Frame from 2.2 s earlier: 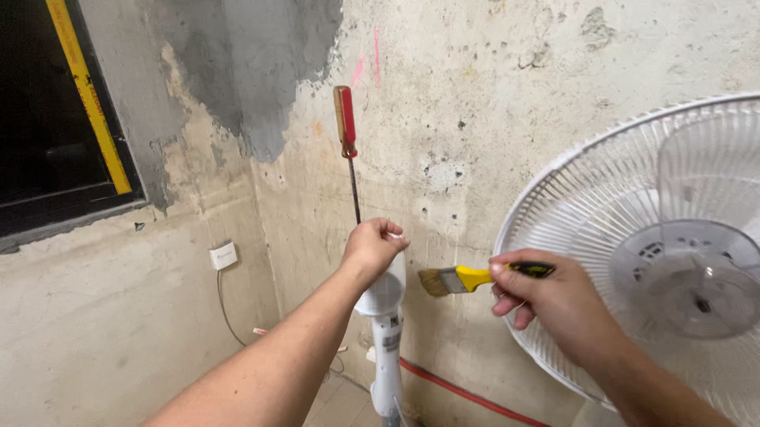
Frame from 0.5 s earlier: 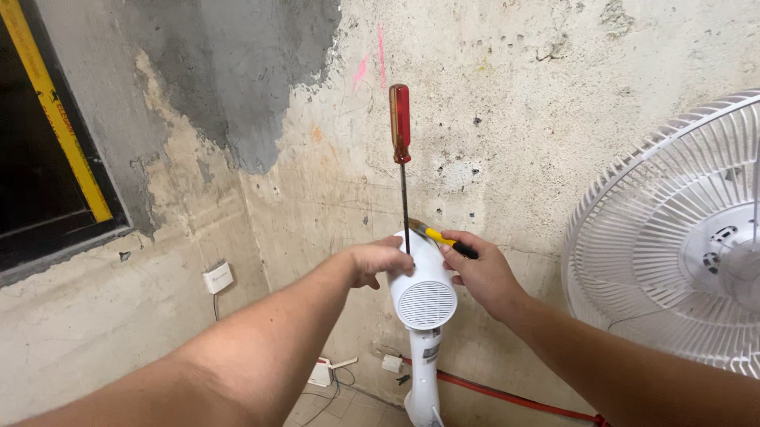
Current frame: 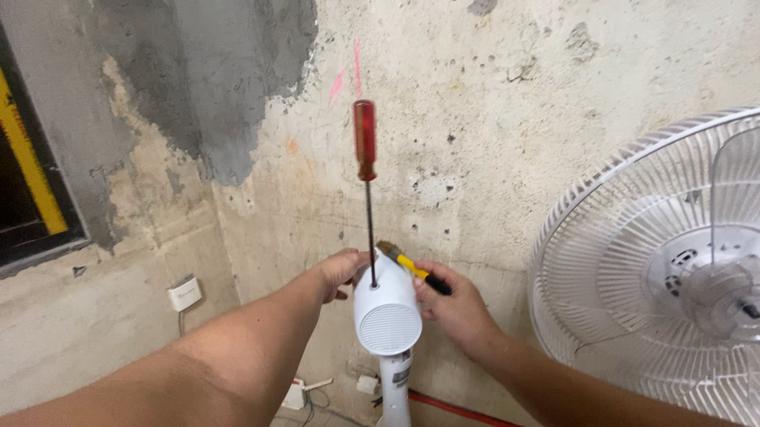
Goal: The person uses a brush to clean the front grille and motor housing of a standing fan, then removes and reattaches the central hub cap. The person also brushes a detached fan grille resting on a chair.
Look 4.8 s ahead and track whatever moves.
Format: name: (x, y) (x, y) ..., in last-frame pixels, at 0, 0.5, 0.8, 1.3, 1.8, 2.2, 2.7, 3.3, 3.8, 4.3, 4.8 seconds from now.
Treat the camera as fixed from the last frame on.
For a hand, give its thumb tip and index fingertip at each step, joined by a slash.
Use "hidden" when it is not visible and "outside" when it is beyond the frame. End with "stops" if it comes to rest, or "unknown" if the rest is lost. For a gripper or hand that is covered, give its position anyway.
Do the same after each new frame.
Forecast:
yellow and black paintbrush: (410, 266) (420, 267) (422, 269) (424, 271) (428, 271) (445, 264) (440, 257) (440, 251) (464, 267) (466, 339) (469, 360)
white standing fan with bare motor housing: (386, 308) (390, 306) (390, 302) (392, 305) (398, 304) (416, 288) (406, 279) (402, 279) (405, 278) (414, 280) (424, 299)
left hand: (378, 255)/(377, 265) (378, 256)/(362, 268) (378, 252)/(366, 267) (379, 254)/(364, 266) (381, 256)/(358, 269) (395, 257)/(368, 273) (376, 259)/(365, 264) (403, 347)/(387, 323) (408, 347)/(402, 327) (418, 348)/(405, 336) (430, 365)/(409, 353)
right hand: (416, 282)/(411, 269) (428, 282)/(424, 271) (430, 284)/(426, 273) (432, 285)/(426, 274) (434, 284)/(429, 273) (449, 282)/(446, 267) (444, 274)/(444, 260) (448, 265)/(448, 254) (477, 277)/(475, 271) (481, 342)/(476, 338) (490, 356)/(479, 355)

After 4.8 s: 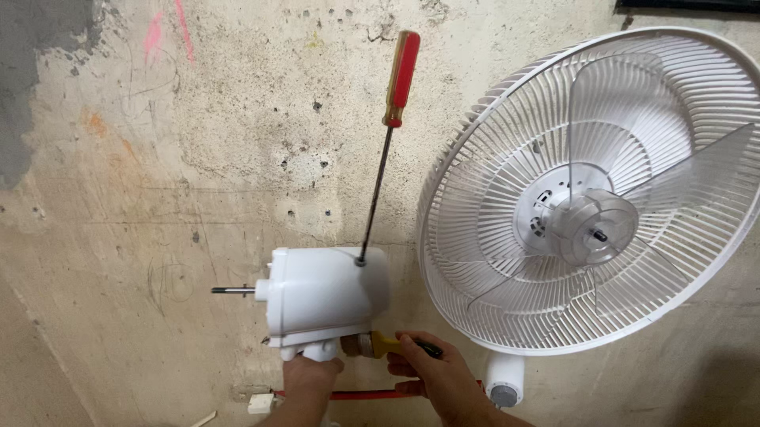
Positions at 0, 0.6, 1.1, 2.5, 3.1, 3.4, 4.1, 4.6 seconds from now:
yellow and black paintbrush: (385, 345) (373, 343) (354, 360) (288, 392) (287, 388) (290, 381) (342, 380) (338, 373)
white standing fan with bare motor housing: (324, 294) (334, 285) (345, 285) (346, 284) (346, 290) (335, 290) (330, 298) (328, 298)
left hand: (342, 364)/(317, 358) (334, 369)/(318, 368) (329, 366)/(305, 371) (276, 371)/(287, 344) (283, 371)/(288, 337) (301, 360)/(292, 329) (308, 310)/(277, 312) (300, 299)/(280, 310)
right hand: (405, 335)/(393, 337) (400, 336)/(387, 342) (380, 351)/(370, 359) outside/(295, 414) outside/(291, 407) outside/(292, 398) (352, 425)/(344, 398) (347, 419)/(345, 391)

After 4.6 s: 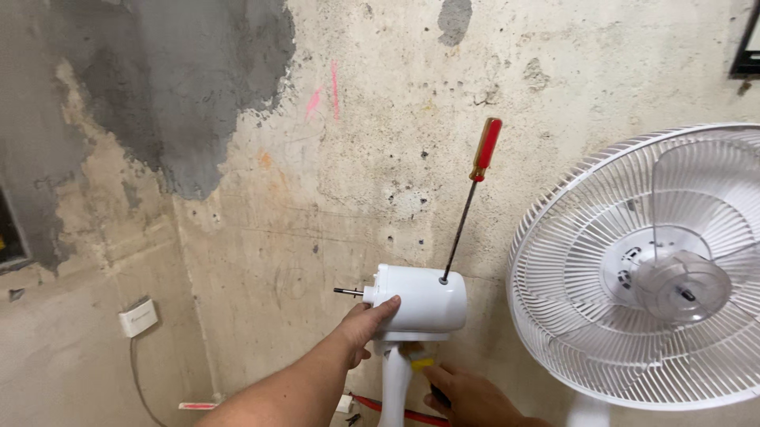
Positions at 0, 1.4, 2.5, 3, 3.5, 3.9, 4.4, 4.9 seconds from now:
yellow and black paintbrush: (423, 364) (430, 367) (449, 367) (442, 354) (434, 341) (437, 339) (443, 356) (419, 356)
white standing fan with bare motor housing: (418, 301) (417, 300) (419, 289) (420, 301) (422, 303) (418, 304) (425, 318) (391, 315)
left hand: (399, 297)/(377, 306) (396, 287)/(394, 312) (412, 333)/(367, 314) (408, 353)/(386, 329) (409, 354)/(403, 329) (407, 359)/(403, 341) (413, 375)/(408, 353) (391, 376)/(365, 358)
right hand: (429, 402)/(427, 380) (436, 388)/(434, 372) (450, 385)/(453, 377) (446, 372)/(447, 359) (440, 355)/(442, 346) (436, 354)/(430, 337) (443, 372)/(429, 351) (421, 374)/(413, 349)

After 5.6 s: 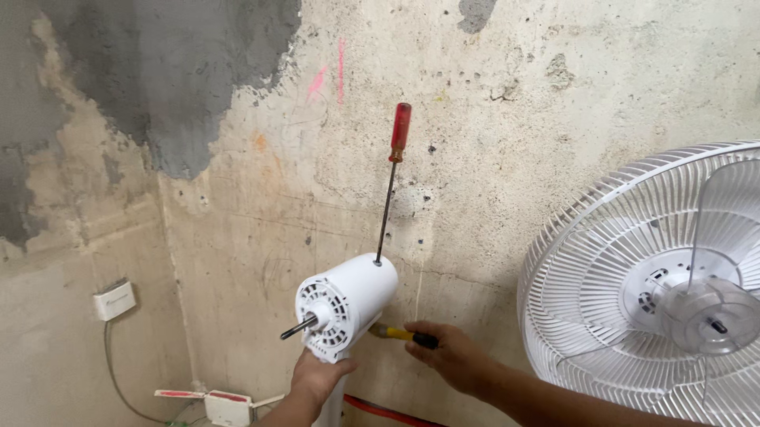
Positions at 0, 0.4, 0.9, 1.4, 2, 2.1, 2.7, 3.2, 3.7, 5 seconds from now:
yellow and black paintbrush: (400, 333) (391, 330) (402, 316) (390, 329) (387, 327) (387, 326) (399, 315) (427, 272) (399, 238) (353, 285)
white standing fan with bare motor housing: (347, 302) (340, 299) (348, 298) (346, 302) (346, 298) (346, 298) (361, 283) (379, 277) (373, 281) (378, 286)
left hand: (353, 364)/(327, 347) (347, 365)/(322, 335) (334, 348)/(306, 290) (326, 269)/(328, 280) (341, 281)/(340, 283) (343, 282)/(341, 284) (362, 272)/(349, 279) (388, 271)/(364, 248) (379, 288)/(370, 266) (358, 277)/(375, 260)
right hand: (407, 347)/(403, 331) (398, 333)/(395, 328) (416, 296)/(410, 312) (406, 307)/(399, 325) (401, 304)/(392, 326) (401, 305)/(393, 326) (410, 298)/(402, 313) (440, 260)/(434, 270) (414, 211)/(412, 234) (347, 291)/(364, 296)

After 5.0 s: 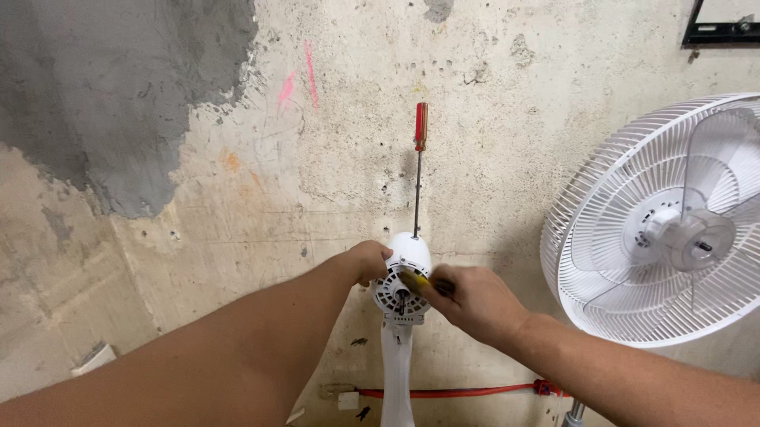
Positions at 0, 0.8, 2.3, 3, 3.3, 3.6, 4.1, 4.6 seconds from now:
yellow and black paintbrush: (422, 282) (428, 325) (495, 291) (583, 274) (735, 230) (724, 269) outside outside
white standing fan with bare motor housing: (404, 278) (404, 273) (396, 274) (405, 280) (421, 270) (425, 274) (445, 262) (437, 274)
left hand: (384, 274)/(393, 255) (389, 282)/(390, 257) (385, 285)/(377, 264) (425, 280)/(389, 255) (428, 288)/(387, 265) (458, 303)/(420, 273) (530, 280)/(484, 251) (632, 278)/(575, 248)
right hand: (421, 288)/(432, 289) (436, 342)/(432, 327) (505, 308)/(496, 296) (621, 282)/(599, 272) (744, 252)/(739, 233) (750, 288)/(729, 278) outside outside

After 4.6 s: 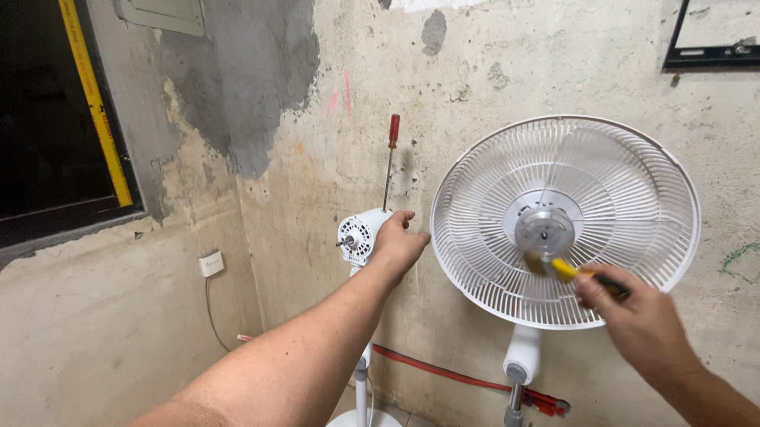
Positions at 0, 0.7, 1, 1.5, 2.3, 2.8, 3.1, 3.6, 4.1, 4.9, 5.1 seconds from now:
yellow and black paintbrush: (568, 272) (616, 243) (594, 262) (575, 273) (692, 335) outside outside outside outside outside outside
left hand: (426, 237)/(408, 215) (428, 256)/(410, 233) (422, 257)/(405, 234) (412, 267)/(396, 242) (557, 305)/(528, 270) (709, 390)/(654, 346) outside/(704, 386) outside outside outside outside
right hand: (582, 284)/(578, 280) (625, 261)/(625, 247) (607, 284)/(607, 271) (580, 292)/(586, 284) (721, 335)/(698, 330) outside outside outside outside outside outside

